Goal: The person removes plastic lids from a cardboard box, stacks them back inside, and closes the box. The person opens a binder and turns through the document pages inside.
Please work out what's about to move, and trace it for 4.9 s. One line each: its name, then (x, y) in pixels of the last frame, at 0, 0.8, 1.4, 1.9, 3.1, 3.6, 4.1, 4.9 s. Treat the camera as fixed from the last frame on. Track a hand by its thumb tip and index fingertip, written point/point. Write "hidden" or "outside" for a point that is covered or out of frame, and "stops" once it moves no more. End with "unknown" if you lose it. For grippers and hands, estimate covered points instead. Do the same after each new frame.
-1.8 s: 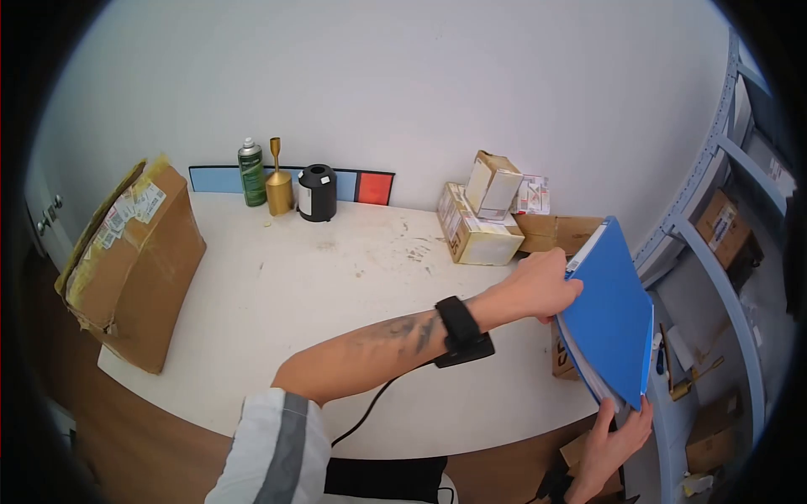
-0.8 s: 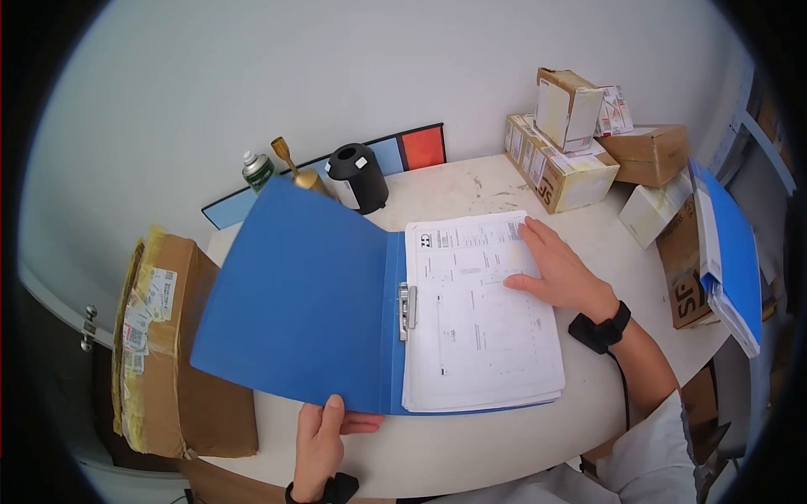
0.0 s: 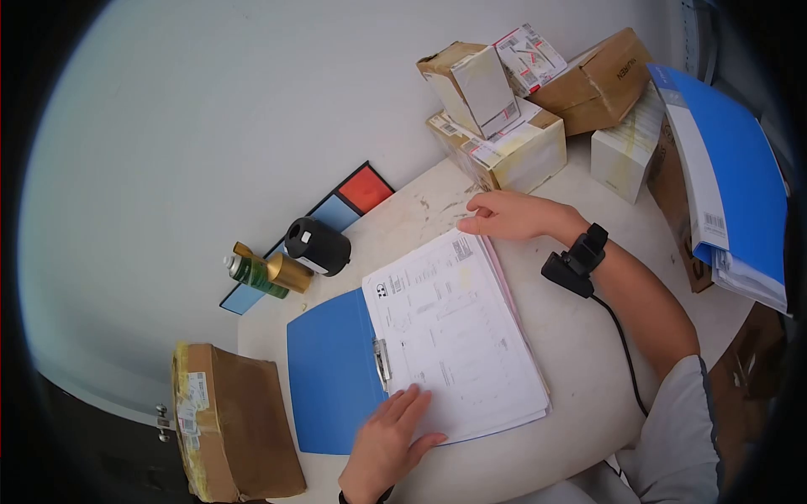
blue binder with document pages: (401, 359) (401, 359) (401, 359) (407, 349) (377, 357) (393, 357) (396, 355) (400, 350)
left hand: (456, 439)/(435, 398) (461, 430)/(449, 396) (455, 425)/(456, 401) (333, 429)/(299, 410) (422, 451)/(410, 433) (442, 436)/(415, 402) (458, 441)/(421, 395) (360, 462)/(336, 463)
right hand: (463, 231)/(476, 214) (475, 222)/(475, 223) (476, 219)/(475, 222) (476, 226)/(473, 218) (437, 329)/(417, 316) (460, 300)/(449, 252) (471, 285)/(468, 228) (465, 263)/(470, 239)

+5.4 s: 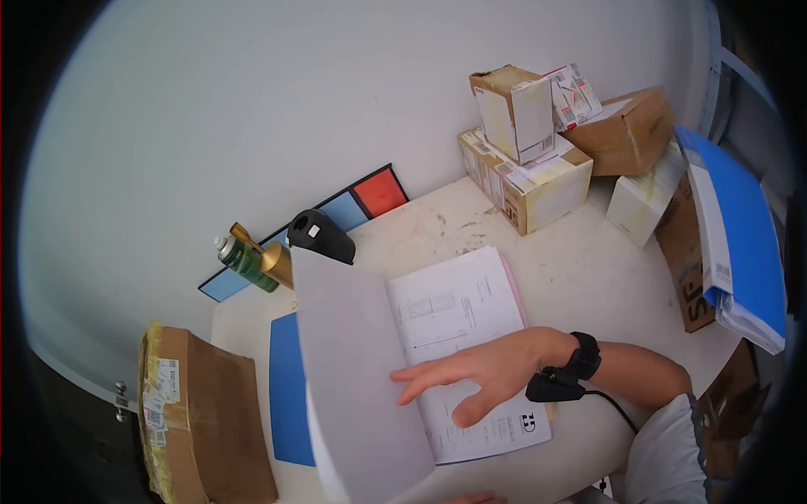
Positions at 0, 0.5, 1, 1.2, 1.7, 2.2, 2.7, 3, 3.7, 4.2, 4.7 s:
left hand: outside (458, 467)/(445, 428) (414, 451)/(405, 442) (329, 438)/(326, 453) (466, 499)/(446, 503) (460, 460)/(447, 425) (452, 453)/(450, 431) (373, 446)/(365, 456) outside/(480, 473) (491, 483)/(494, 441) (453, 446)/(452, 427)
right hand: (455, 425)/(410, 397) (489, 290)/(480, 254) (496, 240)/(489, 232) (492, 266)/(488, 249) (464, 368)/(444, 347) (460, 306)/(458, 282) (488, 251)/(482, 244) (496, 246)/(490, 238) (479, 306)/(488, 294) (439, 444)/(415, 418) (487, 253)/(484, 236)

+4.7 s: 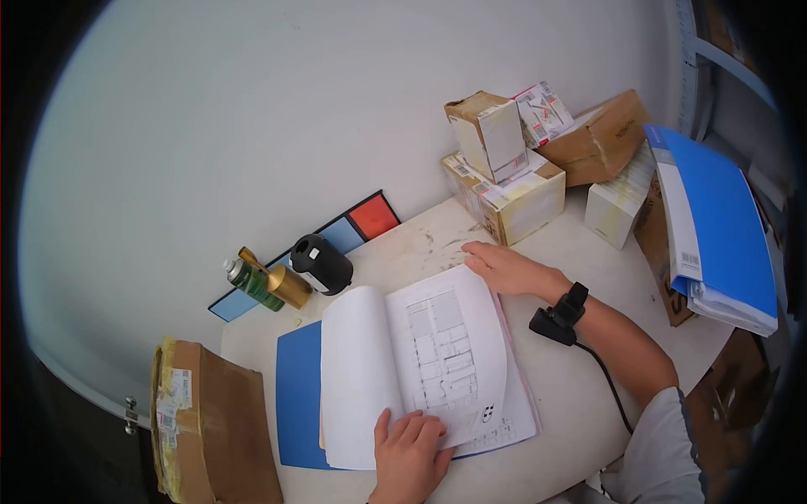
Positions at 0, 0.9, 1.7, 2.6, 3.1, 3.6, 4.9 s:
left hand: (441, 441)/(439, 423) outside/(516, 484) (445, 444)/(448, 412) (401, 450)/(387, 425) (460, 497)/(466, 473) (458, 456)/(455, 412) (414, 477)/(410, 452)
right hand: (466, 266)/(466, 251) (438, 384)/(416, 378) (464, 262)/(465, 264) (466, 290)/(465, 263) (441, 345)/(444, 341) (439, 329)/(435, 303) (449, 300)/(457, 307)

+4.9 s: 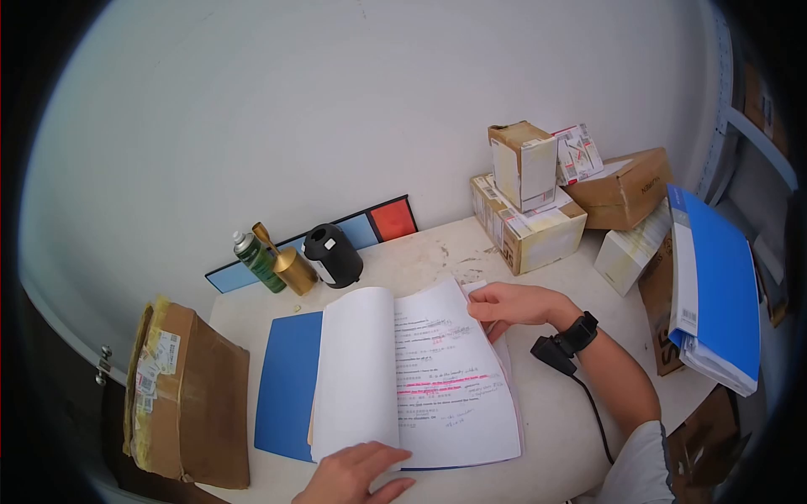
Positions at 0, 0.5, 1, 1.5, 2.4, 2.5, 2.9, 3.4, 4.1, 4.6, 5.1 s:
left hand: (407, 482)/(407, 456) (445, 465)/(447, 431) (388, 427)/(384, 401) (360, 445)/(337, 415) (434, 454)/(435, 427) (427, 442)/(429, 418) (291, 430)/(249, 378) outside (437, 460)/(443, 429) (300, 409)/(298, 389) outside
right hand: (464, 316)/(467, 323) (457, 365)/(448, 336) (487, 282)/(483, 277) (468, 307)/(471, 290) (473, 293)/(471, 282) (476, 283)/(473, 273) (473, 302)/(478, 289) (457, 378)/(445, 374) (472, 295)/(472, 291) (483, 297)/(476, 283) (407, 444)/(384, 387)

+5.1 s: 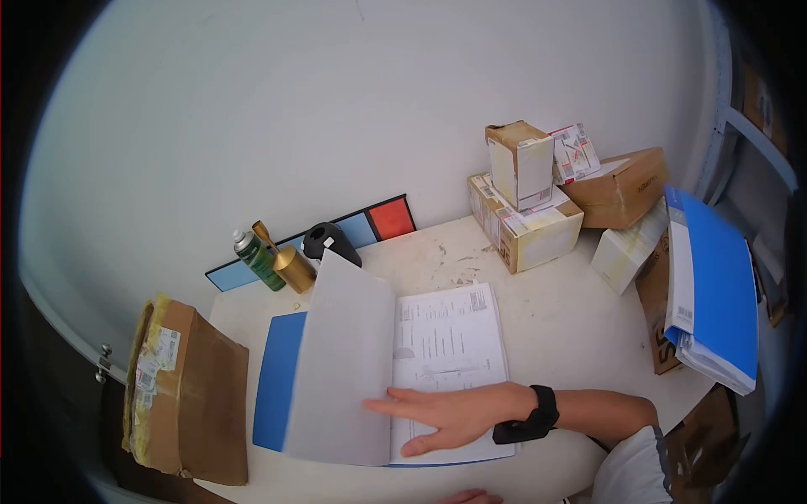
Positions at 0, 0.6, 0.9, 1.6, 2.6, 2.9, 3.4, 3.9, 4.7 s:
blue binder with document pages: (391, 374) (388, 374) (393, 376) (376, 377) (385, 377) (386, 377) (372, 378) (336, 376) (380, 381)
left hand: outside (434, 447)/(438, 421) (337, 412)/(318, 364) outside (321, 396)/(324, 364) (415, 467)/(423, 432) (403, 452)/(397, 425) (344, 435)/(334, 405) (349, 346)/(335, 318)
right hand: (403, 439)/(381, 383) (473, 298)/(474, 284) (485, 280)/(483, 270) (458, 389)/(413, 375) (481, 288)/(478, 284) (477, 297)/(478, 280) (469, 314)/(477, 286) (442, 451)/(391, 416) (467, 328)/(472, 285)

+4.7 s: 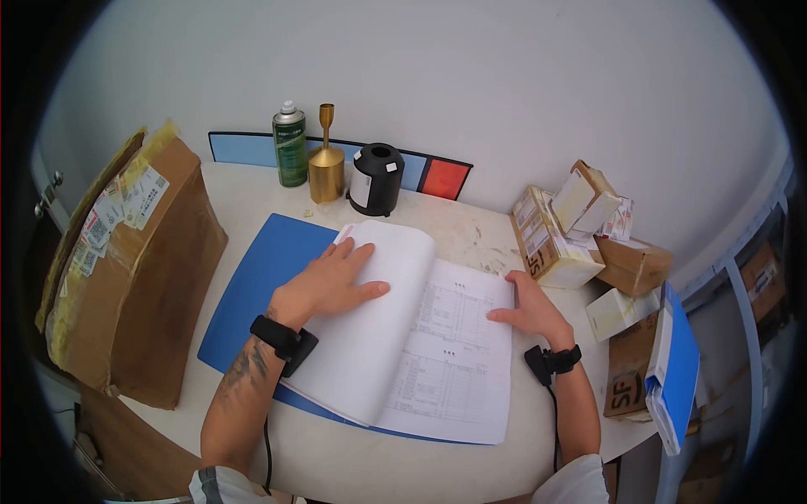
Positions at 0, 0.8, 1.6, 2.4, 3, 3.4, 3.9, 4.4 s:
blue binder with document pages: (388, 334) (402, 334) (404, 336) (399, 335) (399, 337) (403, 336) (420, 334) (420, 323)
left hand: (383, 286)/(367, 248) (355, 306)/(349, 252) (409, 359)/(403, 324) (410, 376)/(417, 335) (401, 372)/(394, 334) (400, 371)/(396, 332) (417, 307)/(427, 249) (492, 467)/(512, 428)
right hand: (491, 313)/(506, 277) (491, 309)/(505, 294) (504, 295)/(518, 286) (494, 310)/(508, 277) (494, 316)/(512, 290) (493, 310)/(503, 289) (462, 430)/(425, 377) (468, 348)/(464, 300)

